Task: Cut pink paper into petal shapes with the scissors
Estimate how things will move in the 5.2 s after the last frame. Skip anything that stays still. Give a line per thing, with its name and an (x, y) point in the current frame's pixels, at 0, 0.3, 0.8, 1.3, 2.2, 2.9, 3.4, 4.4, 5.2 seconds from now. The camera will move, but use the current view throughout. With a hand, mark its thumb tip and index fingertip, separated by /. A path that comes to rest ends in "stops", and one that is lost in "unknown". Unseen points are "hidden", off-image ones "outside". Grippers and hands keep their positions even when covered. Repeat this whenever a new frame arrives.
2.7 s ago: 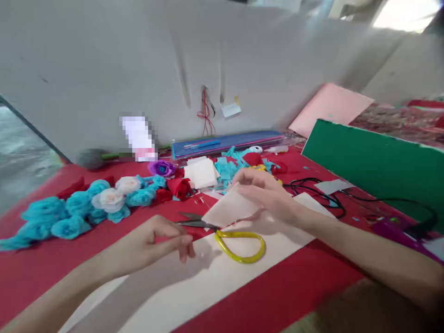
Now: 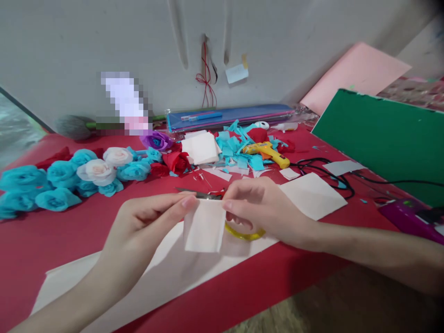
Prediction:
small folded pale pink paper: (205, 225) (201, 228) (208, 233) (214, 241) (201, 199) (189, 196) (182, 190) (124, 151) (144, 166)
scissors with yellow and red handles: (213, 197) (213, 197) (213, 197) (213, 197) (213, 197) (213, 197) (221, 204) (206, 197) (209, 200)
left hand: (193, 205)/(194, 219) (197, 205)/(200, 209) (207, 209)/(213, 210) (215, 222)/(207, 243) (206, 207)/(204, 236) (193, 201)/(180, 228) (185, 194)/(171, 223) (138, 157)/(128, 181) (156, 172)/(153, 202)
right hand: (224, 205)/(230, 216) (225, 213)/(232, 222) (217, 212)/(226, 230) (215, 220)/(220, 218) (220, 208)/(228, 214) (234, 204)/(228, 196) (245, 214)/(226, 193) (251, 247)/(196, 228) (222, 223)/(196, 245)

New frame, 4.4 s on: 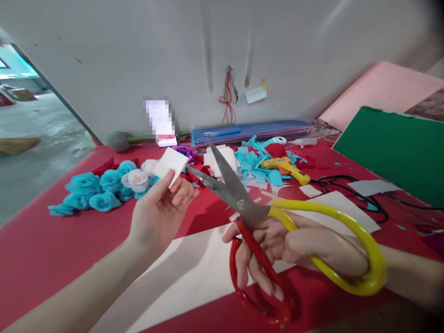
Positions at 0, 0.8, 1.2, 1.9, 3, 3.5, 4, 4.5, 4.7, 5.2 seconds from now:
small folded pale pink paper: (171, 166) (187, 180) (188, 182) (202, 192) (229, 221) (237, 232) (233, 232) (189, 196) (182, 193) (188, 201)
scissors with yellow and red handles: (251, 213) (253, 216) (251, 223) (256, 222) (264, 184) (269, 192) (269, 195) (254, 201) (250, 220) (251, 229)
left hand: (178, 171)/(174, 192) (194, 185)/(194, 212) (197, 185)/(192, 212) (207, 199)/(206, 216) (230, 228)/(217, 257) (246, 225)/(244, 246) (241, 240)/(240, 274) (206, 202)/(205, 238) (204, 199)/(204, 232) (208, 205)/(207, 241)
right hand: (280, 262)/(230, 238) (252, 236)/(230, 253) (251, 258)/(240, 264) (256, 263)/(241, 267) (249, 225)/(256, 234) (243, 234)/(248, 245) (243, 235)/(258, 257) (249, 226)/(242, 232) (250, 249)/(242, 247) (252, 254)/(239, 246)

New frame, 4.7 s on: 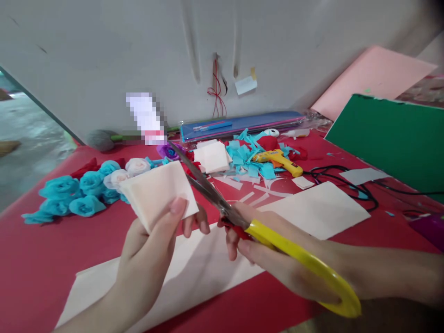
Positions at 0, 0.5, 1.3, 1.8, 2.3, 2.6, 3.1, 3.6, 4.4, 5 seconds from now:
small folded pale pink paper: (159, 194) (167, 202) (163, 199) (158, 194) (156, 190) (151, 190) (146, 197) (146, 193) (172, 217) (171, 219)
scissors with yellow and red handles: (237, 218) (238, 228) (243, 233) (249, 231) (253, 228) (251, 228) (248, 232) (243, 233) (243, 235) (249, 225)
left hand: (186, 199)/(186, 235) (191, 205)/(190, 244) (186, 205)/(174, 253) (183, 204)/(167, 254) (178, 198)/(158, 239) (171, 201)/(146, 240) (163, 208)/(131, 235) (160, 204)/(121, 240) (183, 230)/(135, 254) (168, 200)/(163, 230)
right hand: (238, 248)/(231, 246) (241, 254)/(227, 246) (240, 246)/(225, 249) (247, 239)/(243, 259) (249, 252)/(238, 246) (245, 248)/(246, 253) (237, 246)/(254, 254) (248, 257)/(242, 267) (244, 253)/(238, 257) (237, 240)/(248, 247)

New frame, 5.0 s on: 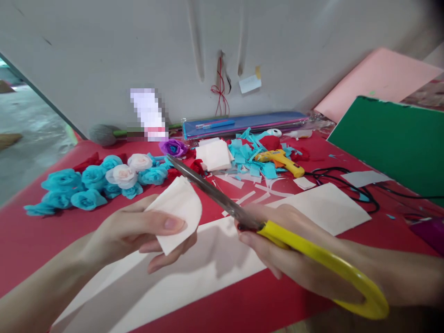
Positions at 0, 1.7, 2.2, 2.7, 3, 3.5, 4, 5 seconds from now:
small folded pale pink paper: (174, 214) (207, 231) (162, 194) (178, 205) (179, 210) (178, 211) (168, 210) (152, 194)
scissors with yellow and red handles: (251, 222) (268, 172) (246, 217) (246, 229) (246, 231) (249, 233) (255, 233) (249, 225)
left hand: (172, 194)/(166, 224) (224, 226)/(209, 260) (181, 181)/(192, 186) (192, 197)/(208, 194) (195, 200)/(213, 202) (194, 199)/(210, 219) (187, 198)/(205, 226) (170, 179)/(174, 214)
right hand: (239, 237)/(250, 244) (249, 200)/(249, 226) (253, 251)/(239, 248) (246, 259)/(240, 253) (249, 259)/(244, 257) (248, 258)/(248, 265) (246, 252)/(249, 259) (258, 265)/(244, 251)

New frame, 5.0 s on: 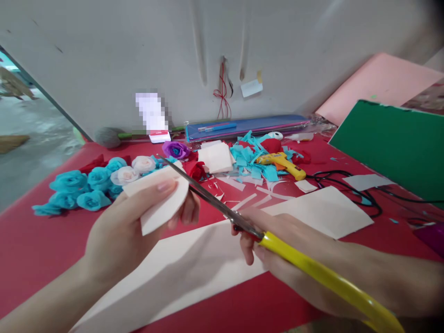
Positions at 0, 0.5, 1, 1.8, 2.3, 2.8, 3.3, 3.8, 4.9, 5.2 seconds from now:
small folded pale pink paper: (157, 196) (172, 217) (175, 216) (165, 221) (157, 224) (153, 228) (161, 219) (162, 220) (167, 222) (168, 221)
scissors with yellow and red handles: (250, 228) (250, 232) (252, 236) (258, 237) (257, 237) (258, 228) (249, 227) (250, 233) (251, 233) (251, 227)
left hand: (174, 181)/(178, 215) (195, 204)/(202, 238) (199, 201)/(209, 232) (188, 208)/(192, 247) (185, 213)/(176, 256) (181, 221)/(171, 259) (187, 207)/(176, 248) (185, 208)/(179, 251) (192, 210)/(196, 242) (189, 209)/(182, 253)
right hand: (259, 267)/(245, 253) (257, 261)/(248, 259) (251, 261)/(247, 269) (250, 262)/(250, 266) (261, 256)/(246, 254) (262, 245)/(255, 244) (272, 263)/(247, 246) (264, 263)/(251, 256) (270, 270)/(246, 256) (251, 249)/(250, 249)

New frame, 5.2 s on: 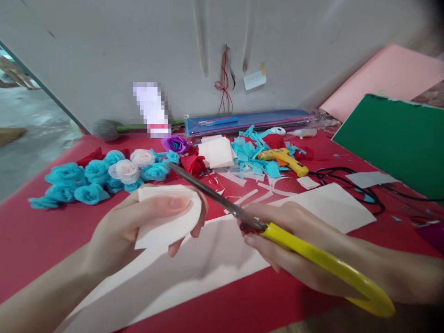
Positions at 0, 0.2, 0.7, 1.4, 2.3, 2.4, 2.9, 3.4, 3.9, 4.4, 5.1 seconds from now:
small folded pale pink paper: (166, 216) (164, 212) (168, 213) (166, 213) (167, 203) (168, 204) (169, 205) (165, 207) (161, 208) (162, 212) (166, 217)
scissors with yellow and red handles: (253, 223) (252, 215) (253, 225) (255, 221) (255, 222) (255, 222) (257, 225) (260, 226) (264, 227) (259, 213) (256, 232)
left hand: (189, 204)/(182, 249) (186, 191)/(182, 239) (192, 195)/(192, 236) (187, 197)/(191, 234) (185, 183)/(202, 206) (185, 185)/(200, 206) (189, 189)/(201, 211) (188, 188)/(200, 222) (187, 194)/(195, 229) (190, 195)/(195, 231) (194, 194)/(194, 237)
right hand: (253, 245)/(252, 246) (253, 240)/(250, 245) (252, 247)/(245, 244) (257, 244)/(259, 245) (259, 251)/(253, 248) (260, 251)/(255, 250) (256, 245)/(241, 241) (265, 253)/(248, 244) (269, 252)/(253, 245) (263, 247)/(258, 250) (264, 253)/(251, 250)

